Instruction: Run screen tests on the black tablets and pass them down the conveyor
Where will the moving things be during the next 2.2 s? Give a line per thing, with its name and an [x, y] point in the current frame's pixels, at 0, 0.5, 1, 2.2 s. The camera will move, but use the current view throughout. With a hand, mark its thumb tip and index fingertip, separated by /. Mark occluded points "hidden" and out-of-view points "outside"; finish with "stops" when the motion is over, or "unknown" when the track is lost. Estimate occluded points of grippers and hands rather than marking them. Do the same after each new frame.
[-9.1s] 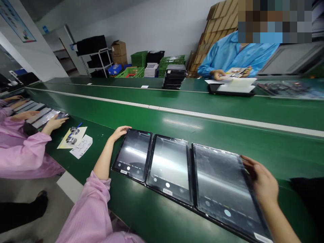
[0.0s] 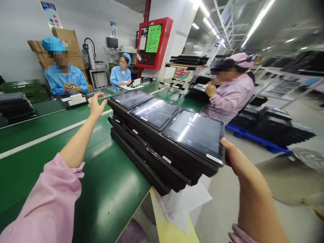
left hand: [107, 100]/[104, 95] [91, 161]/[89, 155] [92, 170]/[90, 158] [86, 180]/[88, 167]
right hand: [220, 137]/[224, 153] [123, 170]/[117, 165] [128, 154]/[123, 143] [141, 136]/[138, 130]

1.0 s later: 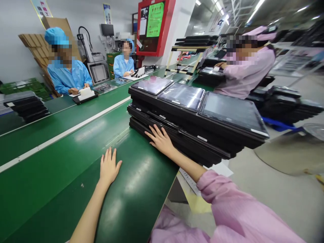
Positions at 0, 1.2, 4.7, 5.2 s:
left hand: [119, 161]/[114, 150] [117, 169]/[115, 158] outside outside
right hand: [150, 143]/[146, 132] [159, 124]/[155, 119] unknown

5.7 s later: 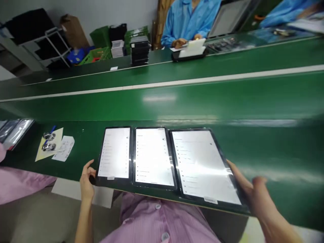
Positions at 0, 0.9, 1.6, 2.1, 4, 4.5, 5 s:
left hand: [82, 170]/[91, 161] [130, 166]/[115, 147] [145, 182]/[139, 160] [109, 171]/[102, 155] [116, 157]/[106, 148] [100, 162]/[100, 152] [118, 167]/[116, 155]
right hand: [257, 176]/[216, 166] [224, 186]/[217, 166] [193, 185]/[184, 170] [197, 177]/[192, 160] unknown

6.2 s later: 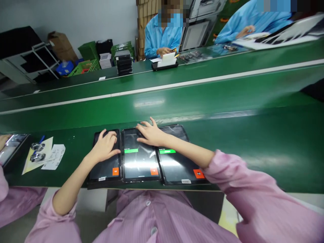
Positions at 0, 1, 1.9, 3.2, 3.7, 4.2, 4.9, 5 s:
left hand: [120, 150]/[113, 144] [110, 138]/[111, 132] [112, 134]/[110, 132] [152, 118]/[150, 124] [153, 133]/[149, 128] [121, 124]/[116, 130] [112, 135]/[113, 130] [109, 137]/[109, 131]
right hand: [137, 141]/[137, 130] [151, 143]/[147, 132] [157, 136]/[153, 123] [192, 121]/[179, 127] [199, 112]/[183, 122] [197, 116]/[182, 120] [143, 143]/[142, 130] [152, 140]/[153, 127]

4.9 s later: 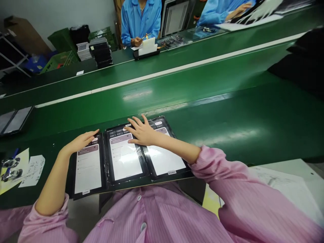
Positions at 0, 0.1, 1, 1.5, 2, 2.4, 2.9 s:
left hand: [95, 137]/[97, 130] [91, 140]/[93, 132] [77, 172]/[78, 158] [83, 183]/[94, 171] [89, 176]/[93, 159] [87, 169]/[88, 150] [101, 137]/[103, 132]
right hand: [128, 141]/[126, 127] [137, 136]/[137, 122] [130, 139]/[128, 127] [140, 183]/[139, 157] [140, 160]/[142, 143] [139, 161]/[141, 145] [176, 133]/[174, 129]

